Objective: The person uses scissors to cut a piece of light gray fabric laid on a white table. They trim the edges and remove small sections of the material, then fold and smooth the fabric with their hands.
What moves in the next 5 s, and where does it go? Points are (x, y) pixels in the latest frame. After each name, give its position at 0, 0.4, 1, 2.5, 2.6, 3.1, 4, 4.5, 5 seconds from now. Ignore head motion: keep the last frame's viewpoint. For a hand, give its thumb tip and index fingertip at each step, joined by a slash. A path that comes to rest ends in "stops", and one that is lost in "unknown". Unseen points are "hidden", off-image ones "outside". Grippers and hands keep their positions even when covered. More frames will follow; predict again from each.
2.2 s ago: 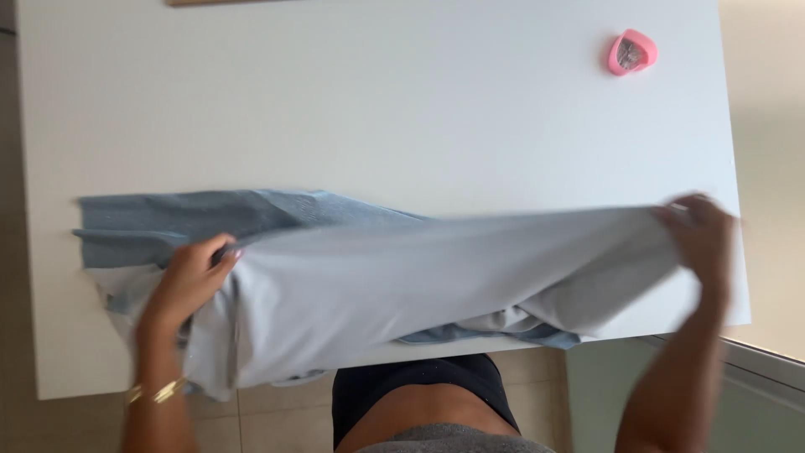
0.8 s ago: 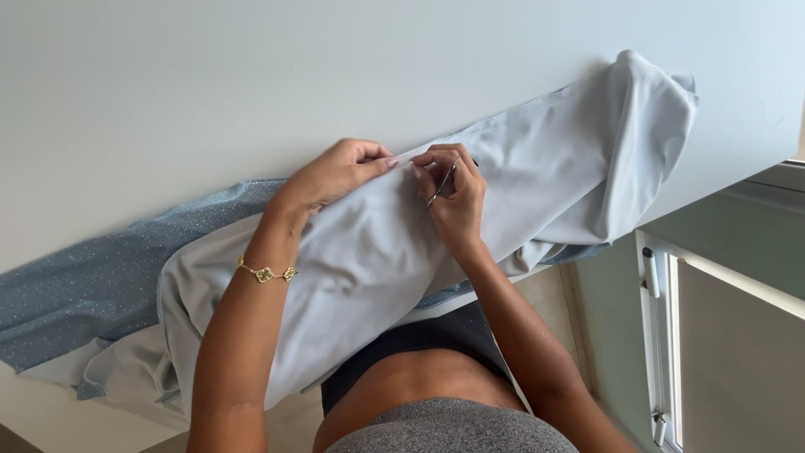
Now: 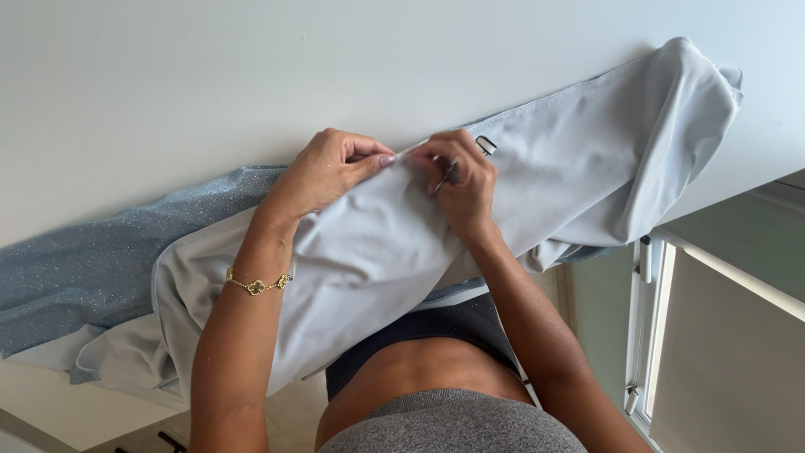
light gray and glittery blue fabric garment: (371, 239) (364, 246) (356, 255) (346, 278) (346, 277) (343, 280) (341, 275) (348, 281) (344, 269)
small metal scissors: (448, 174) (487, 173) (430, 196) (428, 176) (433, 172) (442, 223) (418, 157) (431, 190) (407, 139)
left hand: (390, 159)/(400, 167) (364, 188)/(371, 178) (356, 188)/(361, 183) (375, 218)/(369, 214) (367, 218)/(360, 213) (348, 216)/(350, 207) (293, 234)/(295, 229) (372, 210)/(366, 183) (354, 192)/(349, 181)
right hand: (414, 152)/(417, 152) (444, 145)/(446, 147) (398, 176)/(397, 181) (383, 166)/(385, 167) (388, 161)/(392, 160) (404, 214)/(402, 214) (386, 143)/(391, 147) (406, 164)/(407, 166) (379, 143)/(390, 151)

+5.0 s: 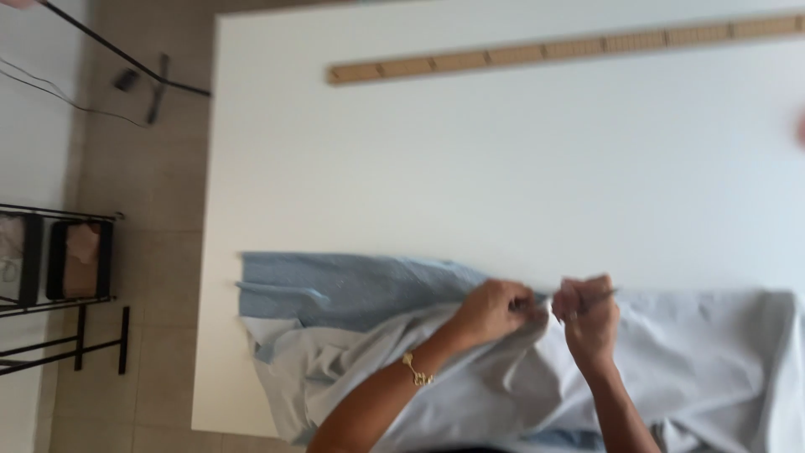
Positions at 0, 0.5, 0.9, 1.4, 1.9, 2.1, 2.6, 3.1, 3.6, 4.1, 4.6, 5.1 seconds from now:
light gray and glittery blue fabric garment: (503, 371) (503, 369) (520, 361) (506, 372) (485, 380) (477, 378) (488, 365) (497, 361) (483, 356) (497, 335) (490, 334) (477, 343)
small metal scissors: (594, 298) (582, 329) (607, 339) (521, 297) (528, 299) (542, 309) (638, 321) (540, 306) (552, 314) (565, 323) (517, 364) (500, 336)
left hand: (536, 319)/(534, 312) (527, 316)/(521, 314) (524, 308)/(507, 311) (479, 323)/(467, 335) (449, 349)/(448, 357) (435, 341)/(434, 343) (493, 331)/(477, 317) (501, 336)/(500, 321) (459, 315)/(440, 323) (505, 308)/(498, 297) (510, 365)/(509, 363) (501, 305)/(486, 310)
right hand: (573, 293)/(578, 301) (555, 332)/(560, 322) (574, 323)/(567, 310) (507, 307)/(505, 306) (517, 311)/(516, 296) (523, 315)/(525, 310) (627, 296)/(630, 293) (506, 312)/(514, 283) (523, 299)/(530, 294) (525, 321)/(567, 273) (500, 373)/(502, 346) (478, 357)/(489, 348)

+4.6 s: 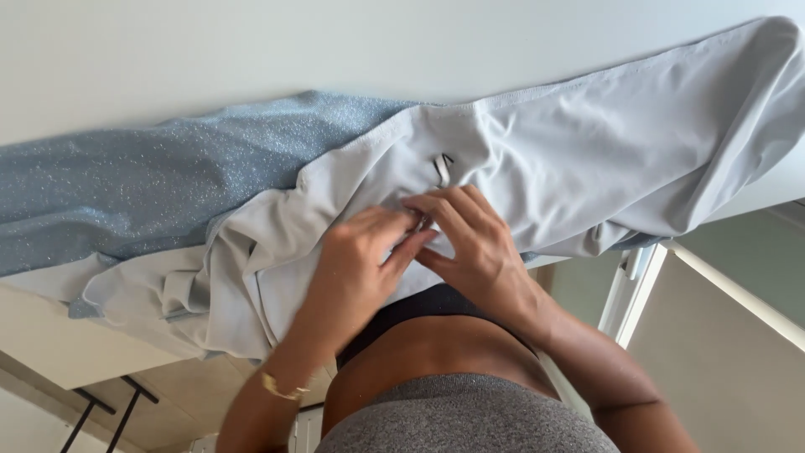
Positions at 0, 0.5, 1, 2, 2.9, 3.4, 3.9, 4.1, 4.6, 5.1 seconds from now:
light gray and glittery blue fabric garment: (384, 189) (369, 209) (359, 205) (349, 205) (351, 206) (351, 213) (359, 216) (361, 217) (365, 233) (372, 229)
small metal scissors: (430, 211) (401, 176) (393, 177) (392, 175) (405, 181) (417, 148) (412, 162) (419, 160) (425, 136) (411, 167)
left hand: (422, 226)/(421, 222) (389, 137)/(369, 148) (368, 130)/(372, 140) (367, 124)/(368, 141) (364, 120)/(361, 149) (366, 144)/(375, 146) (371, 146)/(363, 150) (366, 153)/(356, 158) (374, 155)/(374, 158) (378, 158)/(365, 154)
right hand: (411, 227)/(406, 197) (376, 222)/(389, 196) (372, 215)/(382, 192) (366, 210)/(380, 191) (373, 192)/(388, 182) (382, 130)/(383, 134) (394, 131)/(395, 133) (398, 133)/(401, 135) (381, 143)/(385, 149) (392, 152)/(400, 159)

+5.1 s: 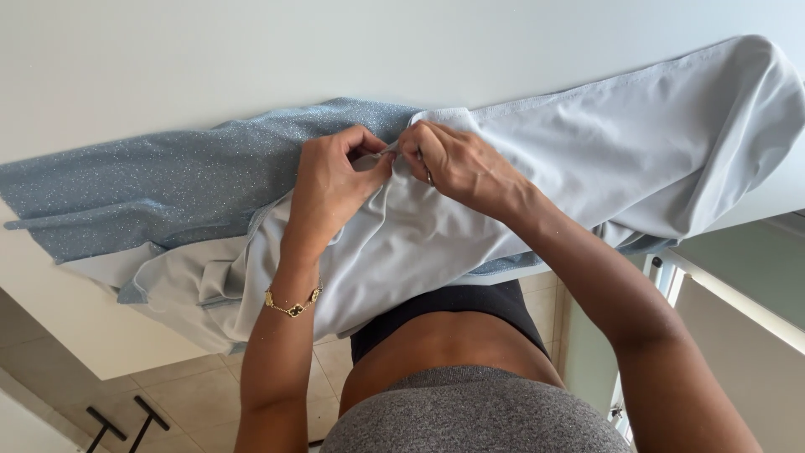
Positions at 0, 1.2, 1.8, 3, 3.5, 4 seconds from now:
light gray and glittery blue fabric garment: (390, 220) (391, 231) (376, 226) (404, 240) (422, 210) (457, 202)
small metal scissors: (424, 165) (538, 140) (563, 154) (555, 154) (549, 115) (600, 92)
left hand: (395, 157)/(384, 155) (200, 269)/(207, 255) (207, 243)/(216, 222) unknown
right hand: (408, 152)/(415, 158) (499, 158)/(505, 147) (526, 166)/(534, 159) (524, 172)/(523, 157) (521, 148)/(531, 119) (568, 114)/(575, 102)

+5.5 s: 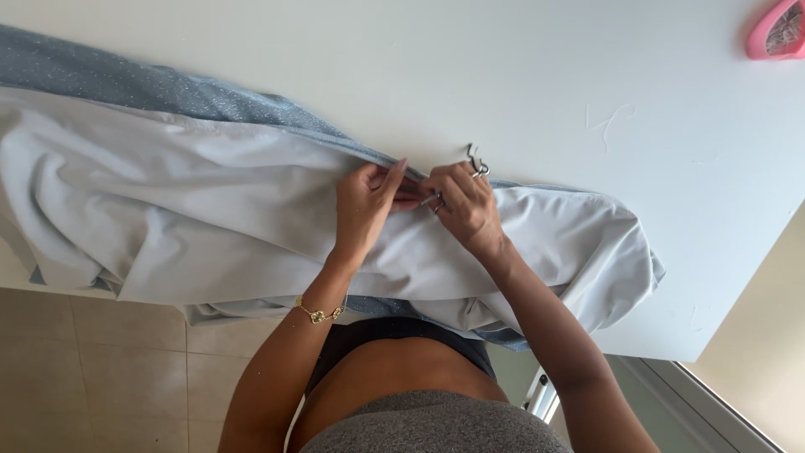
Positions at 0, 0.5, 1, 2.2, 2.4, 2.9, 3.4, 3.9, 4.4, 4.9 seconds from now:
light gray and glittery blue fabric garment: (314, 208) (301, 210) (291, 214) (290, 222) (289, 221) stops
small metal scissors: (436, 199) (423, 171) (426, 188) (413, 243) (419, 245) (412, 250) (428, 221) (418, 235) (418, 225) (422, 240)
left hand: (405, 161)/(410, 174) (402, 194)/(403, 192) (391, 218)/(391, 218) (399, 249)/(390, 249) (395, 246)/(384, 255) (395, 244)/(393, 248) (393, 245)/(392, 244) (374, 235)/(377, 237) (370, 252)/(372, 254) (369, 254)/(369, 257)
right hand: (423, 189)/(424, 189) (392, 183)/(399, 178) (393, 200)/(397, 196) (418, 283)/(453, 256) (428, 291)/(459, 263) (419, 295)/(460, 268) (391, 244)/(392, 214) (393, 240)/(395, 239) (383, 232)/(390, 231) (388, 234)/(384, 226)

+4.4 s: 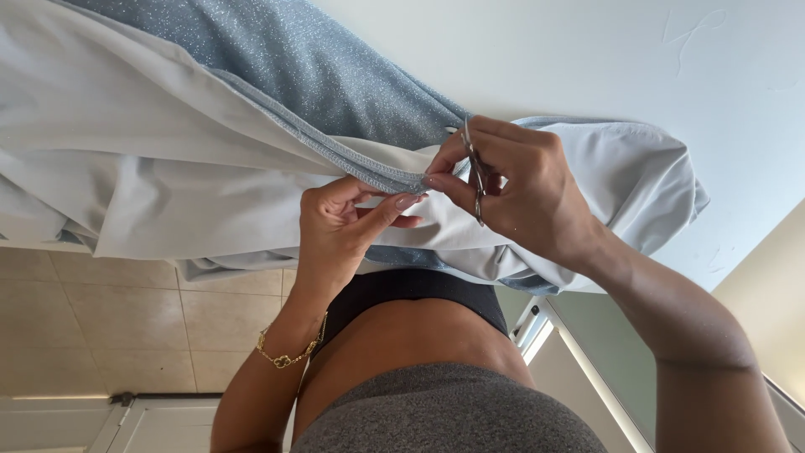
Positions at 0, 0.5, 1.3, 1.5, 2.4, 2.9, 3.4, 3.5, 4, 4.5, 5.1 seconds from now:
light gray and glittery blue fabric garment: (302, 164) (300, 163) (298, 163) (302, 164) (305, 166) (292, 161) (240, 157) (234, 157) (200, 153) (208, 150) (201, 155)
small metal scissors: (475, 170) (485, 190) (508, 208) (475, 232) (490, 229) (427, 176) (393, 216) (394, 200) (361, 197) (368, 255) (373, 238)
left hand: (409, 203)/(409, 204) (409, 206)/(408, 208) (414, 211)/(408, 208) (422, 210)/(415, 206) (418, 212)/(414, 204) (406, 207)/(395, 218) (345, 193)/(346, 195) (342, 198)/(345, 196) (323, 215)/(324, 209) (311, 222)/(319, 209) (305, 228)/(314, 222)
right hand: (428, 179)/(439, 177) (440, 182)/(436, 172) (463, 194)/(457, 185) (424, 196)/(421, 194) (446, 186)/(437, 187) (380, 214)/(381, 164) (354, 211)/(359, 203) (342, 214)/(348, 195) (305, 197)/(309, 192) (358, 312)/(395, 283) (374, 293)/(416, 274)

